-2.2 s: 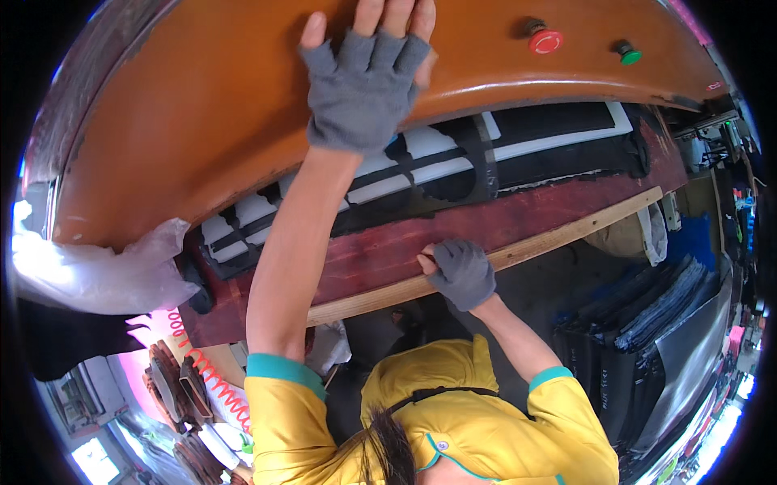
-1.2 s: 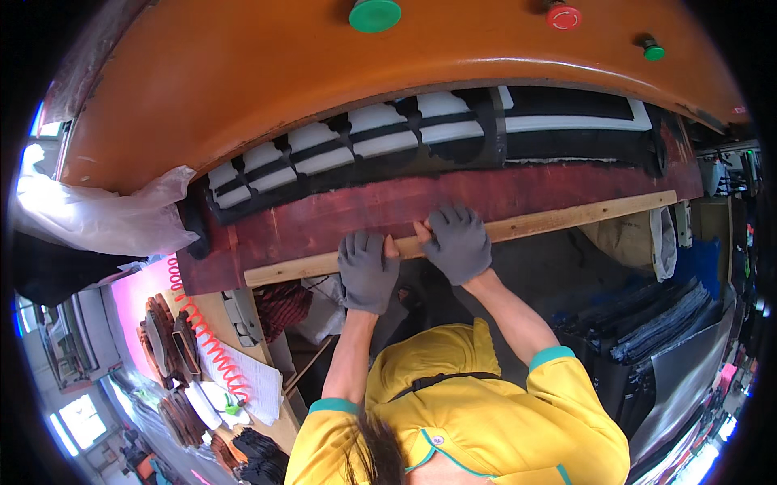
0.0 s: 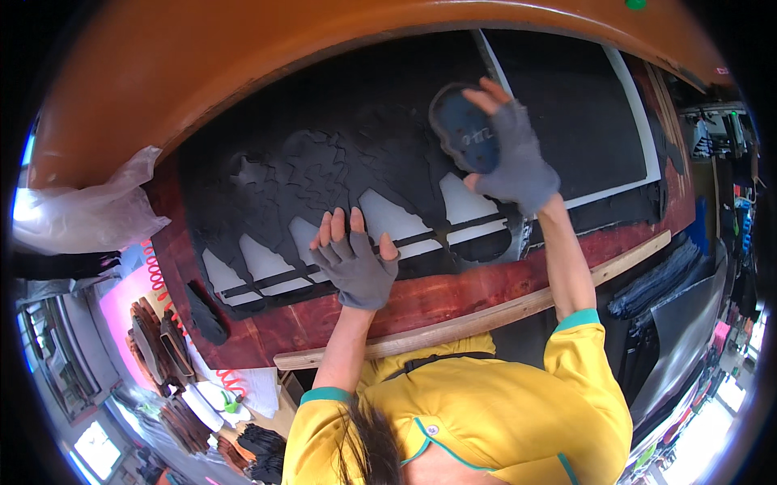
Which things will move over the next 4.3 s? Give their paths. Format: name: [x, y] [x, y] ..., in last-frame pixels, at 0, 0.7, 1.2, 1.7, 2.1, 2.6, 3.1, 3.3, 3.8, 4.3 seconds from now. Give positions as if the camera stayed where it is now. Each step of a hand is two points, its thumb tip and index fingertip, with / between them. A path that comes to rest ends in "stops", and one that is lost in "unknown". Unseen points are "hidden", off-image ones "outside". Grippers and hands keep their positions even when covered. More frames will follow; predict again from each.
blue metal cutting die marked 240: [465, 127] [470, 82] [516, 96] stops
red sliding board with wooden handle rail: [437, 297] [437, 297] [454, 166] [474, 146] [528, 173] [558, 222] [572, 233] [570, 229] [526, 309] [526, 309]
left hand: [383, 234]/[355, 210] [374, 173]/[347, 151] outside [383, 206]/[357, 187] [387, 215]/[366, 209] [389, 245]/[372, 240] [383, 221]/[369, 199] [373, 205]/[361, 177] [360, 189]/[348, 175] [360, 214]/[348, 202]
right hand: [474, 172]/[485, 90] [468, 124]/[503, 86] [450, 194]/[459, 177] [443, 178]/[452, 172] [444, 187]/[454, 185] [441, 216]/[452, 209] [418, 234]/[430, 222] [414, 241]/[426, 227] [445, 184]/[462, 157] [419, 117]/[424, 50]

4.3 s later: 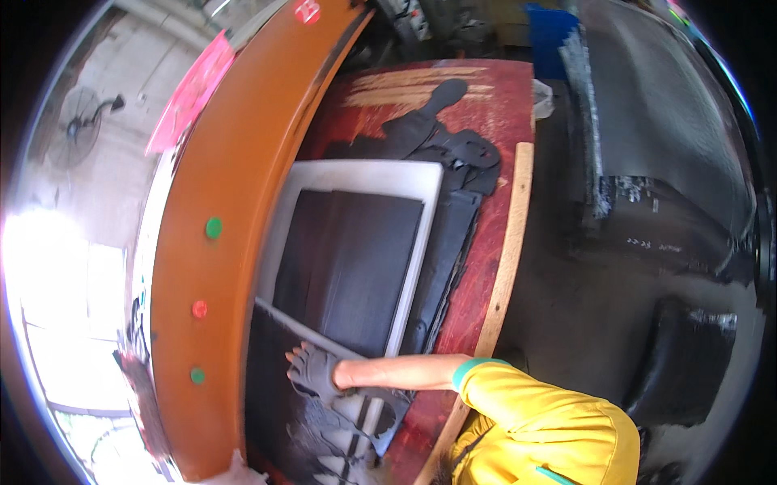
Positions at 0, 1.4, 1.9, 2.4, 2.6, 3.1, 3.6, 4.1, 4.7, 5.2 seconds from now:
bunch of black cut sole pieces: hidden [391, 398] [350, 452] [369, 451] [382, 454] [386, 461] [383, 446] [383, 440] [392, 434] [381, 466]
left hand: [379, 448]/[371, 446] [440, 403]/[426, 401] [399, 450]/[380, 459] [381, 466]/[388, 459] [385, 480]/[396, 471] [399, 459]/[394, 453] [419, 436]/[408, 435] [415, 434]/[402, 435] [422, 433]/[407, 430] [411, 467]/[399, 476]
right hand: [329, 402]/[294, 371] [408, 398]/[393, 394] [330, 437]/[330, 435] [362, 447]/[368, 447] [340, 400]/[347, 404] [393, 458]/[379, 456] [371, 450]/[356, 461] [393, 431]/[370, 442] [409, 433]/[389, 443] [325, 452]/[307, 458]

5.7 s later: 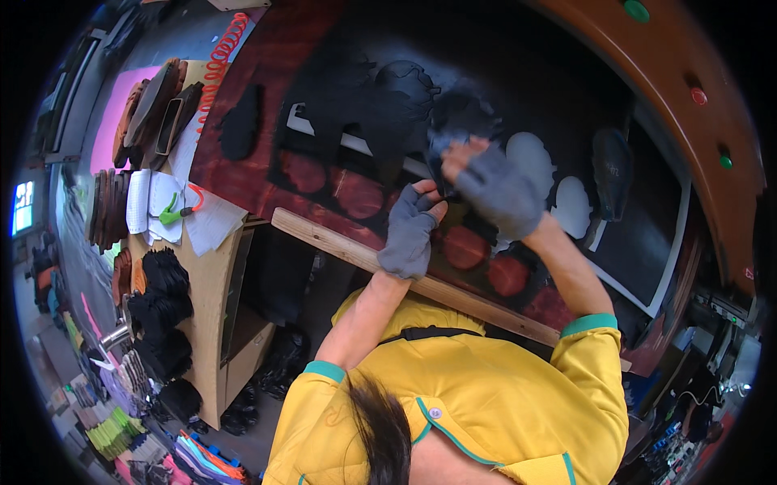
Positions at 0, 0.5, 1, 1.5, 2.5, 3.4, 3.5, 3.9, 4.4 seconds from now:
large black sheet with cutouts: [492, 79] [461, 57] [437, 39] [437, 39] [437, 39] [437, 39] [437, 39] [437, 39] [490, 90]
bunch of black cut sole pieces: [452, 152] [390, 159] [379, 120] [327, 91] [457, 118] [244, 123] [249, 119] [240, 118] [240, 118]
left hand: [442, 208]/[432, 184] [417, 198]/[400, 180] [395, 175]/[377, 154] [341, 151]/[324, 134] [403, 129]/[416, 104] [225, 133]/[219, 133] [236, 130]/[223, 133] [282, 172]/[269, 162] [250, 149]/[248, 150]
right hand: [470, 178]/[452, 155] [505, 22]/[509, 21] [409, 82]/[419, 72] [340, 124]/[324, 96] [517, 98]/[515, 98] [514, 98]/[508, 96] [515, 101]/[511, 100] [589, 267]/[601, 275] [569, 283]/[562, 290]

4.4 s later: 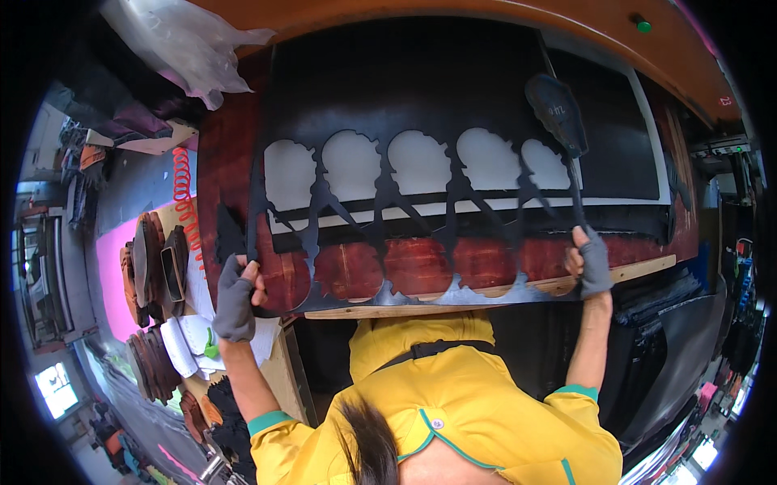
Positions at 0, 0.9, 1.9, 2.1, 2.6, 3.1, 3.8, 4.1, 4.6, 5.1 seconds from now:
blue metal cutting die marked 240: [556, 113] [556, 129] [291, 158] [291, 148] [290, 98] [296, 54] [296, 54] [296, 54] [285, 90] [322, 93]
red sliding board with wooden handle rail: [467, 267] [467, 267] [467, 267] [467, 267] [476, 240] [452, 183] [430, 144] [420, 131] [440, 175] [440, 175]
large black sheet with cutouts: [413, 115] [405, 131] [371, 47] stops
left hand: [253, 265]/[252, 267] [289, 215]/[282, 199] [303, 215]/[287, 189] [309, 213]/[291, 190] [302, 158]/[294, 145] [364, 176]/[356, 162] [370, 159]/[361, 156] [369, 161]/[362, 161] [292, 143]/[268, 136] [297, 187]/[279, 178]
right hand: [576, 225]/[574, 234] [553, 151]/[571, 98] [328, 213]/[335, 154] [322, 201]/[333, 151] [313, 145]/[330, 98] [421, 26]/[493, 0] [392, 157]/[402, 144] [395, 150]/[403, 144] [301, 136]/[307, 86] [337, 143]/[350, 81]

